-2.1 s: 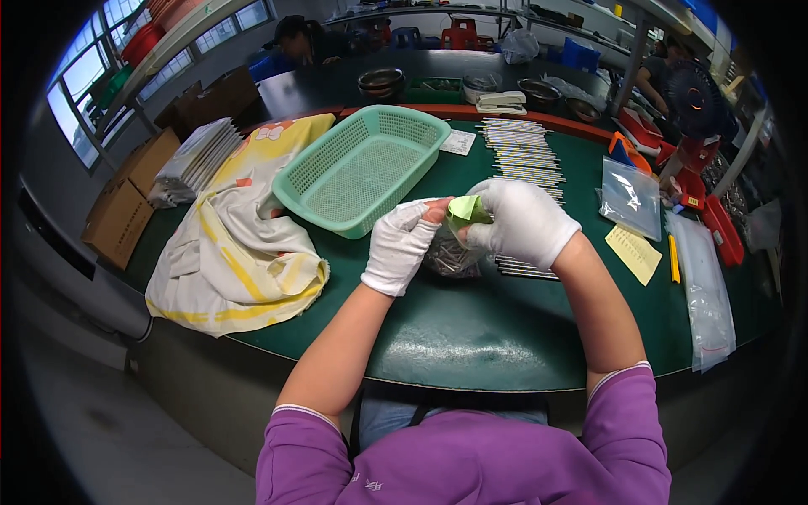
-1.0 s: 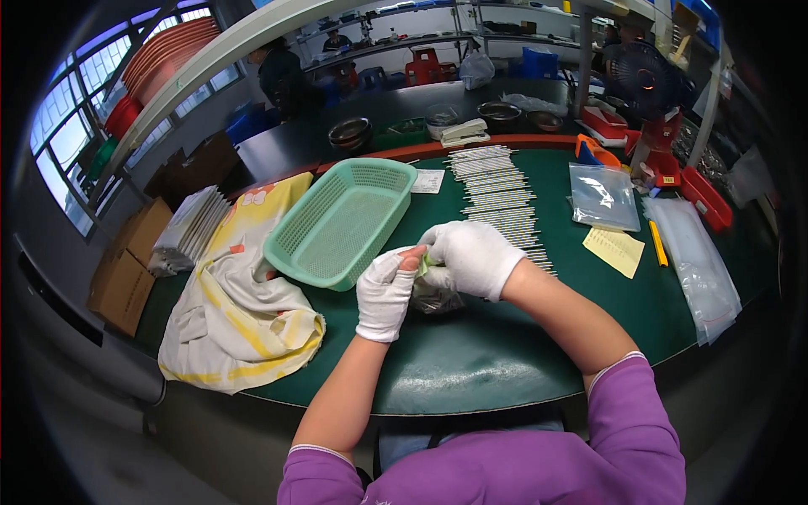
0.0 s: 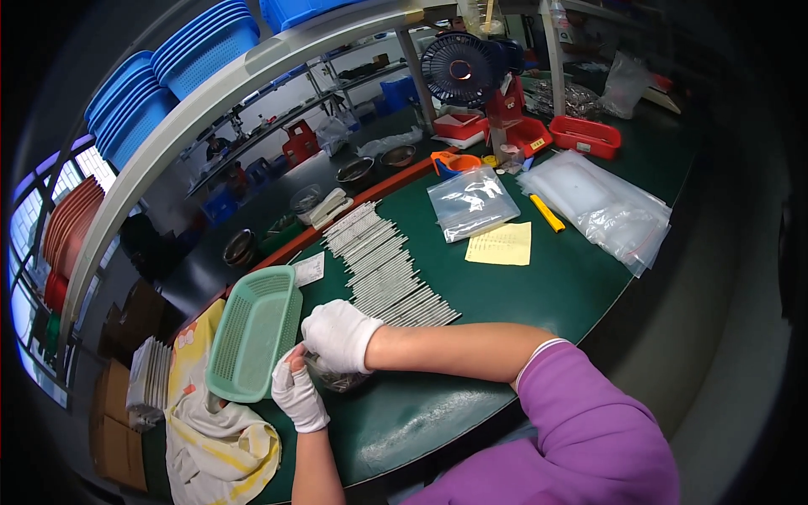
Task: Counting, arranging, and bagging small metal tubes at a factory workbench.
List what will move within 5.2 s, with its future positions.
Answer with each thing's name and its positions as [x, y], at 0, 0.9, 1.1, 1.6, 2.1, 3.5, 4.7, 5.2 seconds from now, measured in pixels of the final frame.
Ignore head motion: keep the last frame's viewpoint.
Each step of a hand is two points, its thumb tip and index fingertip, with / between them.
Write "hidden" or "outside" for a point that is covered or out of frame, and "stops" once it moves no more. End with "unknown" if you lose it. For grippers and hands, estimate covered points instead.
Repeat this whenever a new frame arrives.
left hand: [298, 356]/[298, 346] [311, 350]/[312, 338] [312, 350]/[316, 340] [306, 348]/[316, 343] [284, 347]/[297, 342] [288, 344]/[303, 342] [310, 346]/[299, 336] [297, 346]/[296, 338]
right hand: [313, 358]/[322, 344] [337, 352]/[341, 348] [341, 356]/[342, 349] [342, 351]/[348, 344] [335, 344]/[329, 331] [336, 343]/[335, 334] [329, 340]/[330, 328] [329, 336]/[330, 323]

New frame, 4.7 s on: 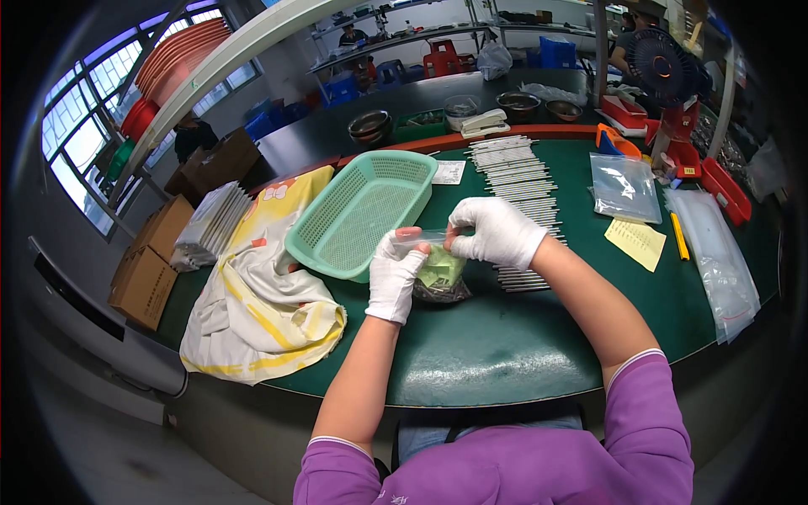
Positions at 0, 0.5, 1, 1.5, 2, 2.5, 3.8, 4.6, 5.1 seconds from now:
clear zip bag of small metal tubes: [439, 271] [438, 270] [437, 267] [444, 258] [445, 260] [445, 262] [448, 271] [454, 249] [448, 211]
light green paper slip: [439, 266] [438, 262] [437, 259] [442, 248] [442, 250] [443, 252] [446, 265] [452, 238] [444, 195]
left hand: [428, 245]/[418, 231] [414, 239]/[414, 231] [405, 235]/[408, 224] [406, 233]/[407, 237] [410, 235]/[412, 238] [411, 239]/[411, 239] [433, 247]/[428, 245] [465, 268]/[453, 233] [449, 241]/[448, 218]
right hand: [453, 248]/[457, 236] [454, 243]/[460, 231] [466, 240]/[468, 233] [471, 219]/[474, 215] [466, 228]/[469, 222] [464, 231]/[466, 226] [448, 241]/[450, 235] [463, 216]/[467, 218] [451, 167]/[450, 177]

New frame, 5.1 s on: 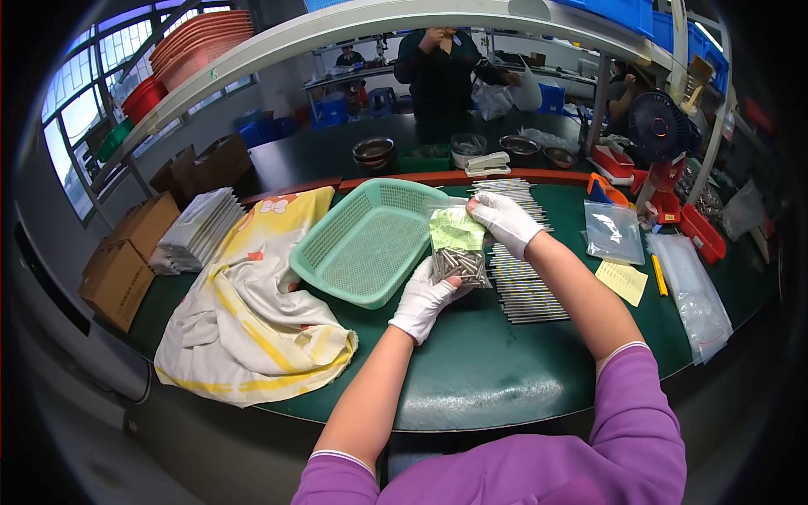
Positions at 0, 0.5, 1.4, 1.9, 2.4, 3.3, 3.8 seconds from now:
clear zip bag of small metal tubes: [458, 245] [470, 181] [495, 148] [492, 148] [483, 144] hidden hidden
light green paper slip: [456, 230] [470, 171] [497, 139] [495, 140] [484, 134] hidden hidden
left hand: [459, 274]/[454, 252] [456, 273]/[451, 260] [457, 281]/[456, 275] [456, 282]/[456, 276] [457, 281]/[458, 276] [442, 283]/[439, 268] [511, 335]/[496, 273]
right hand: [466, 203]/[461, 213] [483, 148]/[478, 155] [514, 124]/[502, 128] [512, 127]/[499, 132] [510, 118]/[505, 120] [531, 336]/[530, 292] [528, 337]/[527, 295]

